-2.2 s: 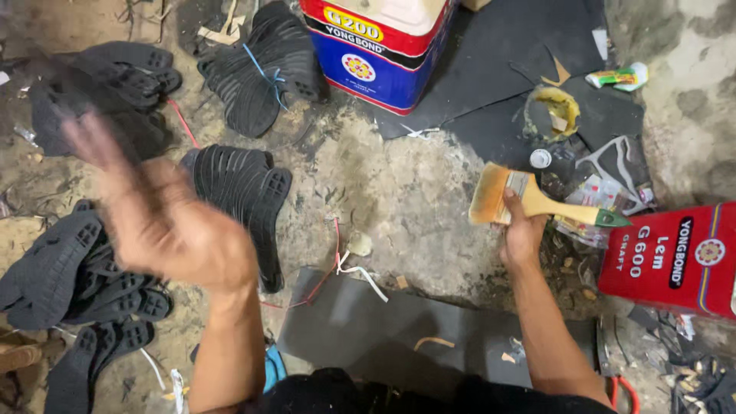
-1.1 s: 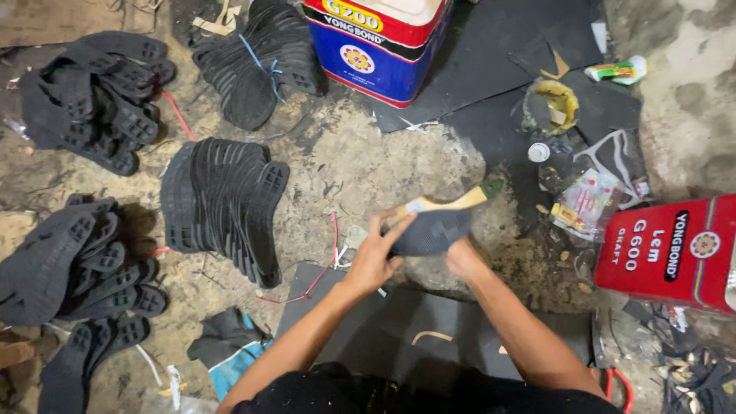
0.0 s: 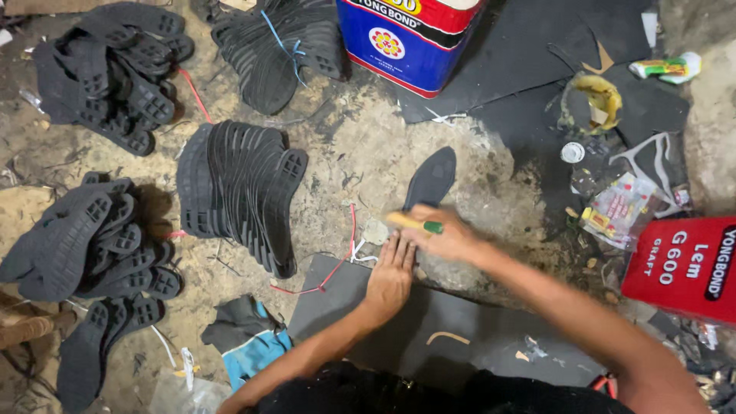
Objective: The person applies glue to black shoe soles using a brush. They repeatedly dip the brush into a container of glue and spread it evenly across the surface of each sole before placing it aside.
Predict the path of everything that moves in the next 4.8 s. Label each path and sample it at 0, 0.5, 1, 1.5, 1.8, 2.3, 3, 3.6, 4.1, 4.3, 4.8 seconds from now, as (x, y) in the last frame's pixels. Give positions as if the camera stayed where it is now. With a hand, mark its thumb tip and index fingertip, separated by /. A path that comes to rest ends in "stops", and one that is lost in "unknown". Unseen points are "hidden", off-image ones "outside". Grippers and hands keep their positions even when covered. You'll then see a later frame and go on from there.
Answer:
wooden paintbrush with green handle tip: (412, 223) (477, 125) (429, 201) (428, 230) (429, 247) (448, 173) (507, 148) (441, 188) (487, 154) (475, 191) (487, 191)
black shoe sole: (428, 191) (424, 198) (426, 198) (424, 202) (426, 198) (422, 202) (426, 201) (413, 213) (415, 207) (406, 206) outside
left hand: (408, 269)/(409, 242) (408, 271)/(409, 241) (405, 283)/(405, 253) (404, 282)/(404, 252) (402, 282)/(403, 253) (404, 278)/(404, 250) (420, 258)/(414, 224) (399, 249)/(391, 227) (392, 242)/(389, 225) (373, 237)/(378, 221) (127, 319)/(126, 312)
right hand: (412, 225)/(408, 209) (452, 144)/(461, 134) (420, 202)/(425, 194) (424, 245)/(428, 228) (425, 258)/(417, 241) (434, 181)/(435, 169) (482, 146)/(486, 147) (431, 201)/(423, 180) (463, 161)/(469, 150) (457, 194)/(471, 198) (469, 196)/(481, 198)

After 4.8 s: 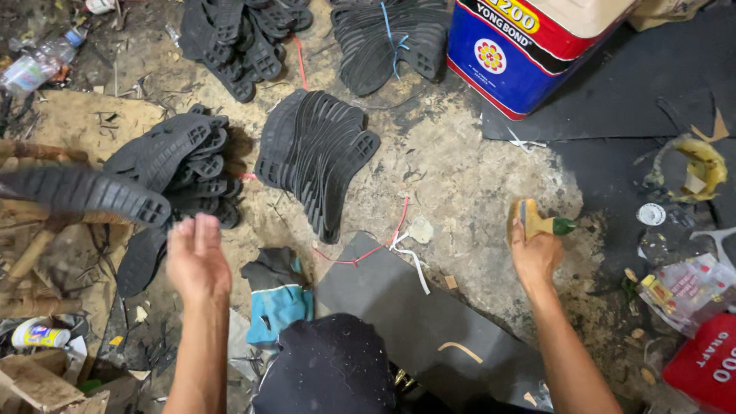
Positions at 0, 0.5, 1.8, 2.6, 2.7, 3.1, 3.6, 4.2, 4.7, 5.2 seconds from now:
wooden paintbrush with green handle tip: (535, 222) (525, 227) (549, 197) (547, 201) (490, 229) (534, 194) (602, 206) (625, 271) (502, 217) (548, 168)
black shoe sole: (83, 193) (116, 247) stops
black shoe sole: (340, 181) (335, 184) (483, 233) (484, 231) (482, 230) (481, 233) (504, 217) (518, 221) (463, 233) (470, 228)
left hand: (187, 223)/(188, 217) (363, 141)/(369, 120) (432, 295)/(446, 268) (435, 294)/(447, 268) (436, 293)/(448, 267) (438, 291)/(449, 266) (485, 242)/(486, 226) (493, 226)/(491, 203) (424, 297)/(438, 270) (428, 294)/(440, 268)
right hand: (515, 221)/(526, 227) (506, 225)/(520, 230) (513, 208)/(520, 208) (518, 217)/(522, 212) (486, 236)/(487, 222) (508, 208)/(514, 200) (571, 193)/(580, 193) (597, 250)/(604, 250) (489, 223)/(497, 221) (520, 184)/(529, 182)

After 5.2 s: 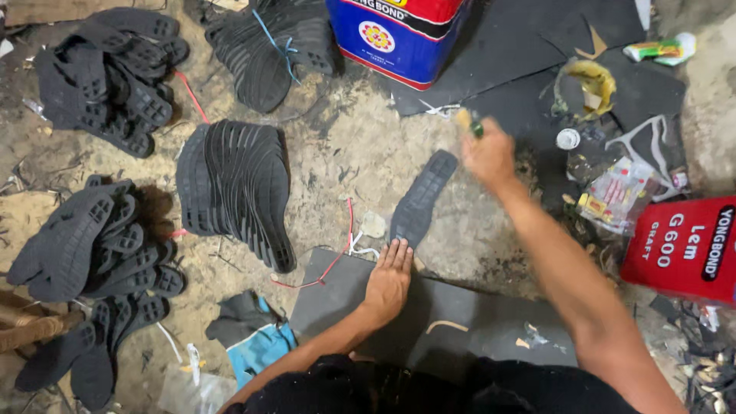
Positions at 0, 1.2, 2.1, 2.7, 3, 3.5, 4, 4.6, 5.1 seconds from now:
wooden paintbrush with green handle tip: (469, 122) (581, 191) (597, 183) (554, 181) (447, 200) (482, 189) (456, 191) (470, 126) (504, 105)
black shoe sole: (422, 200) (261, 114) (85, 180) (434, 195) (424, 226) (439, 192) (448, 168) (441, 169) (445, 164)
left hand: (404, 277)/(407, 248) (252, 156)/(236, 143) (195, 232)/(115, 211) (408, 230)/(405, 214) (407, 249)/(411, 238) (415, 250)/(423, 208) (418, 244)/(424, 214) (418, 238)/(422, 211) (420, 236)/(423, 207)
right hand: (450, 144)/(458, 140) (552, 181)/(562, 171) (568, 169)/(573, 159) (524, 176)/(528, 168) (439, 211)/(440, 193) (461, 191)/(459, 190) (449, 187)/(454, 169) (451, 143)/(462, 141) (484, 115)/(493, 107)

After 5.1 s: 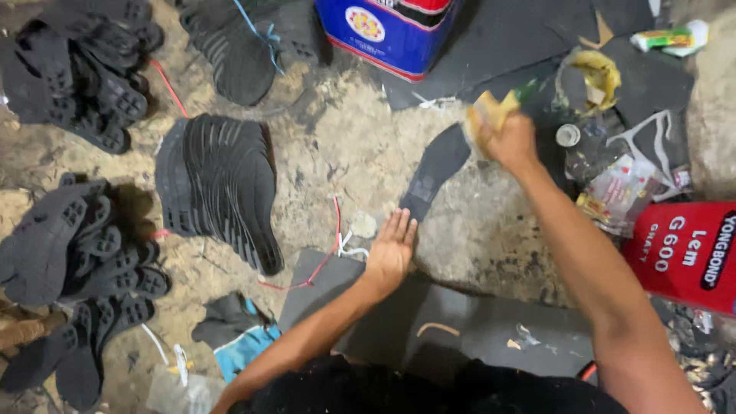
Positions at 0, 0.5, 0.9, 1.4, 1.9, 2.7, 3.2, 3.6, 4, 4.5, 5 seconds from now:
wooden paintbrush with green handle tip: (498, 110) (438, 162) (450, 199) (516, 118) (475, 193) (470, 144) (494, 125) (474, 184) (477, 185) (478, 177) (463, 188)
black shoe sole: (435, 171) (431, 176) (437, 170) (438, 167) (435, 166) (412, 195) (414, 197) (237, 208) (59, 315) stops
black shoe sole: (256, 201) (256, 201) (256, 201) (256, 201) (256, 201) (256, 201) (256, 201) (256, 201) (256, 201) (261, 184) (281, 212)
left hand: (407, 248)/(411, 217) (403, 258)/(408, 226) (407, 247)/(408, 218) (418, 225)/(414, 208) (417, 237)/(406, 207) (384, 235)/(378, 214) (385, 239)/(382, 220) (204, 279)/(189, 253) (227, 296)/(218, 277) (272, 219)/(228, 194) (280, 244)/(260, 204)
right hand: (476, 121)/(486, 112) (419, 175)/(426, 165) (446, 206)/(453, 194) (486, 122)/(496, 122) (454, 189)/(468, 178) (454, 157)/(452, 146) (468, 132)/(477, 127) (451, 190)/(460, 183) (456, 190)/(472, 189) (459, 180)/(473, 174) (444, 191)/(459, 186)

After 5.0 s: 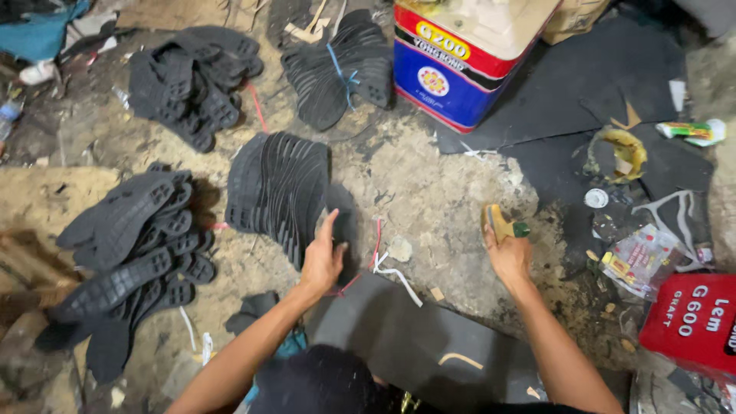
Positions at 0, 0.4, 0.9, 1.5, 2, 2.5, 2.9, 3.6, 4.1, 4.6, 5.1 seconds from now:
wooden paintbrush with green handle tip: (503, 224) (512, 233) (449, 246) (482, 178) (459, 235) (440, 251) (443, 242) (584, 245) (512, 244) (450, 240) (442, 263)
black shoe sole: (336, 224) (462, 225) (461, 225) (452, 231) (463, 221) (462, 222) (465, 221) (483, 229) (453, 243) (453, 234) (454, 233)
left hand: (342, 244)/(333, 207) (443, 238)/(449, 214) (421, 298)/(430, 269) (424, 295)/(431, 267) (425, 292)/(432, 264) (429, 293)/(433, 266) (437, 286)/(435, 263) (512, 207)/(502, 186) (427, 281)/(432, 253) (419, 300)/(427, 274) (422, 297)/(429, 272)
right hand: (486, 224)/(498, 223) (489, 223)/(496, 216) (457, 242)/(460, 218) (468, 196)/(470, 187) (457, 245)/(452, 227) (442, 245)/(445, 226) (444, 232)/(441, 223) (557, 233)/(563, 231) (487, 244)/(498, 240) (447, 238)/(445, 231) (448, 253)/(447, 240)

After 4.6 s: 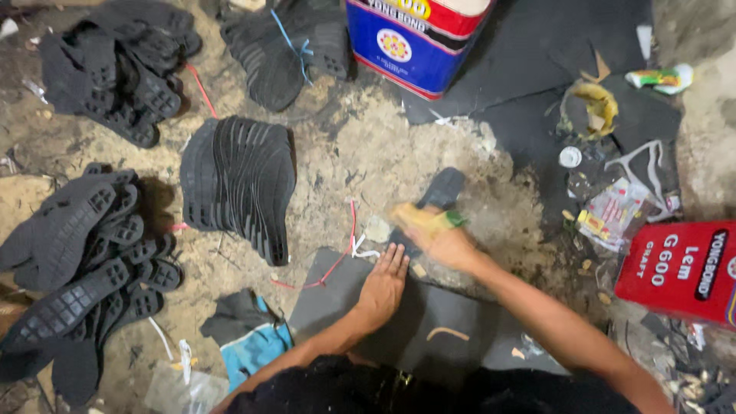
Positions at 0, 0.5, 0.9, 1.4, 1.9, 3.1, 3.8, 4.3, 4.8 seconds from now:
wooden paintbrush with green handle tip: (424, 220) (417, 245) (442, 193) (523, 219) (580, 207) (558, 205) (493, 174) (483, 204) (438, 222)
black shoe sole: (428, 209) (429, 208) (428, 214) (434, 214) (253, 192) (426, 218) (425, 234) (441, 217) (443, 202)
left hand: (399, 283)/(404, 255) (401, 279)/(406, 253) (403, 279)/(408, 251) (421, 249)/(407, 224) (336, 209)/(324, 189) (396, 241)/(393, 222) (399, 246)/(400, 231) (409, 259)/(422, 226) (409, 273)/(415, 246)
right hand: (421, 218)/(419, 210) (423, 234)/(421, 220) (443, 194)/(451, 182) (496, 213)/(502, 210) (550, 197)/(554, 189) (530, 197)/(533, 188) (475, 183)/(482, 180) (466, 200)/(463, 198) (438, 227)/(441, 214)

